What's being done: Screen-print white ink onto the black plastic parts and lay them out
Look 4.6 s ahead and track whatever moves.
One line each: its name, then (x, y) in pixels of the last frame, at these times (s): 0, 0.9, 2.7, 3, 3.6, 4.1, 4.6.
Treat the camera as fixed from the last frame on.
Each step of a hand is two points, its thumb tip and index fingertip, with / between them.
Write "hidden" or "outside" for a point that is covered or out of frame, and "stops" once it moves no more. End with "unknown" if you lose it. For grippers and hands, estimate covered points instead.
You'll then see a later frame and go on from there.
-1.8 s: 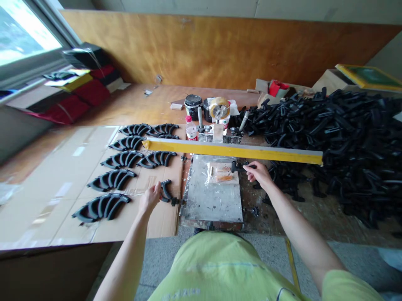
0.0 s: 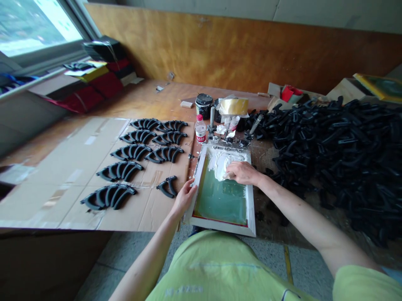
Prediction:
screen-printing frame with green mesh and yellow edge: (223, 188) (244, 151) (229, 184) (223, 189) (223, 188) (226, 190) (244, 147)
small wooden squeegee: (229, 171) (235, 140) (235, 140) (232, 151) (229, 168) (229, 145) (231, 133)
left hand: (197, 186)/(196, 180) (187, 143)/(194, 141) (189, 165)/(197, 166) (198, 186)/(194, 176) (197, 185)/(195, 179) (193, 177)/(195, 172) (198, 151)/(203, 151)

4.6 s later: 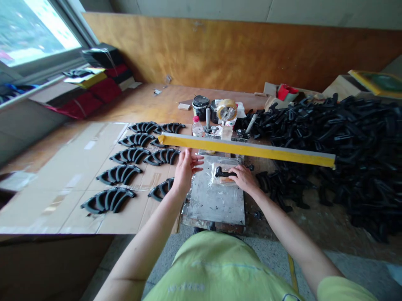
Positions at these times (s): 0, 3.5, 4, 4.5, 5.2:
clear plastic bottle with red cap and label: (197, 128) (197, 128) (195, 152) (194, 186) (228, 194)
curved black plastic part: (225, 173) hidden hidden (208, 197) (208, 197)
left hand: (193, 152)/(199, 152) (202, 133)/(198, 129) unknown

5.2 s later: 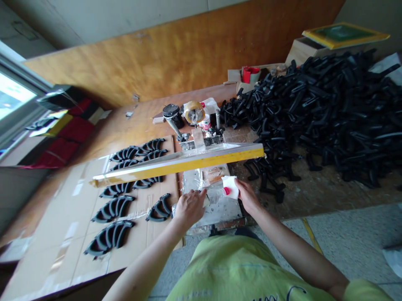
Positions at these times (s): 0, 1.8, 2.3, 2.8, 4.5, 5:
clear plastic bottle with red cap and label: (210, 196) (160, 183) (169, 158) (176, 139) stops
white tissue: (231, 186) (226, 194) (232, 204) (222, 191) (243, 146) hidden
left hand: (204, 206)/(206, 191) (166, 181)/(166, 177) unknown
right hand: (234, 180)/(230, 181) (229, 183)/(228, 181) (232, 191)/(232, 188) (221, 185)/(221, 183) (241, 139)/(240, 141) (248, 142)/(249, 140)

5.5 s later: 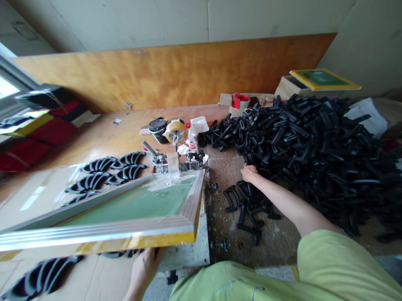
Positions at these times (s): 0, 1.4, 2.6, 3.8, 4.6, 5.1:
screen-printing frame with green mesh and yellow edge: (138, 207) (138, 207) (167, 231) (133, 208) (124, 211) (124, 211)
small wooden squeegee: (173, 163) (173, 163) (172, 198) (170, 164) stops
curved black plastic part: hidden (178, 203) hidden (183, 202) (94, 265) (44, 291)
curved black plastic part: hidden hidden hidden hidden (221, 200) (184, 204)
left hand: (162, 246)/(160, 250) (130, 230)/(136, 220) (137, 237)/(144, 223) (83, 203)/(106, 189) (101, 261)/(106, 273) (102, 221)/(113, 220)
right hand: (241, 177)/(241, 172) (179, 210)/(172, 206) (176, 200)/(175, 200) (198, 194)/(198, 189) (228, 200)/(226, 199) (190, 208)/(182, 205)

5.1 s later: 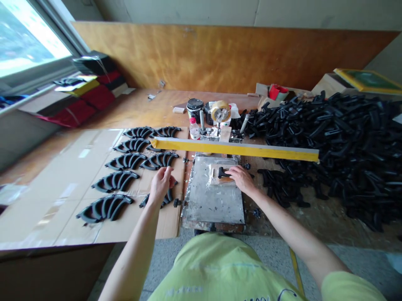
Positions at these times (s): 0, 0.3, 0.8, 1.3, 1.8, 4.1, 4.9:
screen-printing frame with green mesh and yellow edge: (231, 149) (230, 151) (218, 190) (217, 190) (218, 191) (223, 183) (220, 189)
small wooden squeegee: (225, 134) (225, 134) (221, 150) (221, 174) (217, 159) (219, 142) (222, 173)
curved black plastic part: (226, 173) (221, 173) hidden hidden hidden (140, 209) (140, 209)
left hand: (172, 168)/(174, 172) (173, 141)/(188, 145) (191, 189)/(189, 181) (191, 189)/(190, 183) (190, 187)/(189, 180) (180, 166)/(189, 168) (192, 187)/(190, 181)
right hand: (231, 177)/(225, 173) (228, 178)/(220, 173) (222, 154)/(221, 146) (224, 176)/(221, 178) (218, 163)/(214, 157) unknown

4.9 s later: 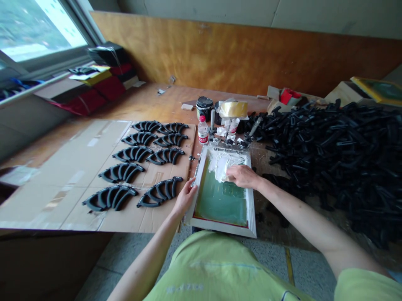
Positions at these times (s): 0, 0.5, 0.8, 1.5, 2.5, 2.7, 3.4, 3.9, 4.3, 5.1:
screen-printing frame with green mesh and yellow edge: (224, 190) (224, 191) (232, 179) (245, 154) stops
small wooden squeegee: (229, 174) (226, 154) (231, 136) stops
curved black plastic part: (160, 193) (160, 193) (160, 193) (160, 193) (160, 189) (160, 179) (161, 172) stops
curved black plastic part: (153, 197) (153, 197) (153, 197) (153, 197) (153, 192) (154, 181) (154, 174) stops
curved black plastic part: (146, 202) (146, 202) (146, 202) (146, 202) (144, 197) (146, 184) (148, 177) stops
curved black plastic part: hidden hidden hidden (190, 190) (131, 217) (131, 217) (150, 205) (162, 197) (166, 197) (170, 193)
curved black plastic part: hidden hidden hidden hidden hidden hidden hidden (292, 193) (283, 193) (228, 173)
left hand: (197, 186)/(196, 179) (197, 184)/(194, 176) (188, 160)/(196, 161) (190, 190)/(196, 197) (155, 198)/(152, 199) (156, 186)/(153, 186) unknown
right hand: (230, 177)/(227, 178) (225, 161)/(222, 152) (256, 145)/(254, 142) (200, 198)/(196, 196) (168, 194)/(171, 192) (168, 185)/(171, 183) (262, 183)/(263, 177) (288, 192)/(294, 194) (282, 191)/(284, 189) (227, 175)/(229, 174)

